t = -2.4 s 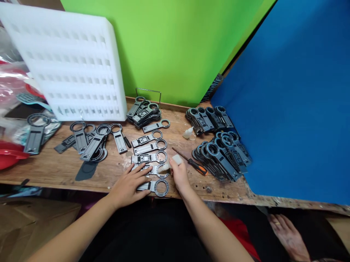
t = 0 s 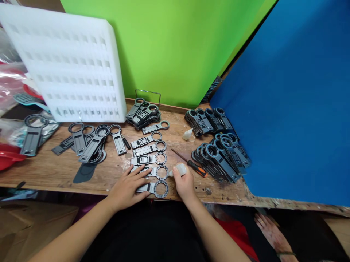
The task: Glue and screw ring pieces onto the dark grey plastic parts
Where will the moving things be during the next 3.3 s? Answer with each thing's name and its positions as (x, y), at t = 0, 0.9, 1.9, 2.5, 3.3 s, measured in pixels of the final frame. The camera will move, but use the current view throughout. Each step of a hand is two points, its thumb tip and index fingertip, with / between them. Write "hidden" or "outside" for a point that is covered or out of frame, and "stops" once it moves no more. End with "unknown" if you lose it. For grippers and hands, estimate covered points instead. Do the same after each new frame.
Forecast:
small white glue bottle: (179, 170) (171, 151) (168, 145) (176, 147) (183, 151)
left hand: (148, 193)/(151, 182) (151, 160)/(150, 155) (150, 160)/(150, 157) (151, 160)/(151, 157) (150, 160)/(152, 153)
right hand: (174, 167)/(175, 167) (168, 146)/(169, 152) (165, 141)/(167, 146) (173, 144)/(174, 147) (182, 146)/(182, 152)

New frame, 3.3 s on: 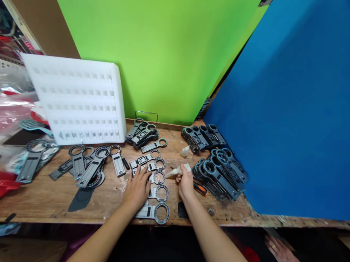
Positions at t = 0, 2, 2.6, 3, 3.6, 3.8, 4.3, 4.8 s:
small white glue bottle: (182, 169) hidden (170, 155) (172, 156) (164, 147) (161, 146) (157, 141) (160, 139)
left hand: (149, 180)/(151, 172) (148, 180)/(151, 170) (149, 181)/(151, 170) (149, 180)/(151, 170) (149, 168)/(149, 158) stops

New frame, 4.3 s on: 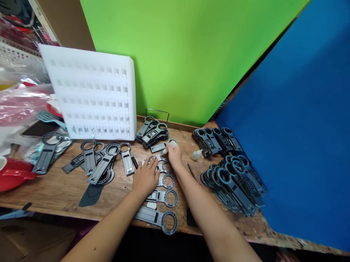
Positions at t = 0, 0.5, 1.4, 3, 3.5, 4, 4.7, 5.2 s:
small white glue bottle: (172, 145) (175, 143) (180, 145) (183, 149) stops
right hand: (168, 143)/(168, 146) (172, 139)/(171, 143) (177, 143)/(177, 146) (186, 148)/(181, 147) (190, 157)/(187, 156) (195, 204)/(194, 193) (201, 204)/(200, 194) (200, 205)/(200, 195)

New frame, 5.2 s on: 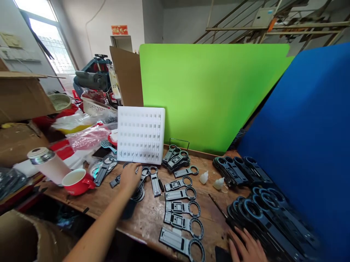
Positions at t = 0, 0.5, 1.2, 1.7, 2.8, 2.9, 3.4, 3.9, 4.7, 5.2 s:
thin silver ring piece: hidden (129, 159) (130, 156) (128, 155) (188, 182) stops
thin silver ring piece: hidden hidden hidden (125, 157) (178, 190) (179, 187) (182, 184) (182, 184) (189, 192) (192, 195)
left hand: (142, 169)/(142, 167) (133, 160)/(130, 161) (133, 156)/(130, 159) (126, 157)/(127, 156) (181, 190)/(180, 195) (182, 188)/(182, 191) (183, 184)/(184, 186) (183, 183)/(184, 184) (182, 197)/(183, 196) (184, 197)/(190, 198)

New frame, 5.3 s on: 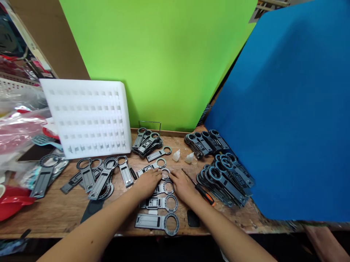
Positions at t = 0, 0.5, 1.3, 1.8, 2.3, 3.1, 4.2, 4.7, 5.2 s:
thin silver ring piece: hidden hidden (124, 146) (165, 188) (169, 186) (170, 188) hidden hidden (170, 188)
thin silver ring piece: hidden hidden hidden hidden hidden hidden (121, 149) (117, 148) (161, 179)
left hand: (158, 180)/(165, 178) (156, 172)/(158, 168) (127, 146)/(125, 148) (162, 186)/(164, 185) (159, 192)/(160, 191) (164, 195)/(170, 192) unknown
right hand: (174, 180)/(168, 174) (174, 179)/(168, 173) (175, 177)/(173, 172) (170, 184)/(165, 184) (175, 182)/(172, 182) (179, 199)/(172, 190) (112, 156)/(115, 147) (111, 150)/(115, 153) (158, 183)/(160, 182)

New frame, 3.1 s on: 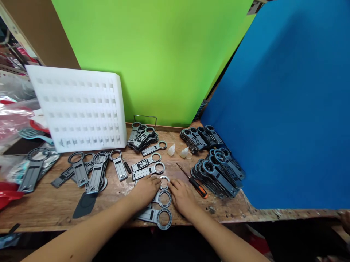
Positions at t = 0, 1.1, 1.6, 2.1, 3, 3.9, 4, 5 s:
thin silver ring piece: hidden (114, 144) (110, 143) (154, 173) (171, 203) (164, 196) stops
right hand: (172, 192)/(166, 184) (104, 150)/(108, 142) (104, 144)/(108, 147) (151, 177)/(153, 175) (176, 200)/(173, 196) (167, 191)/(163, 193) (166, 190)/(163, 192) (174, 202)/(172, 195)

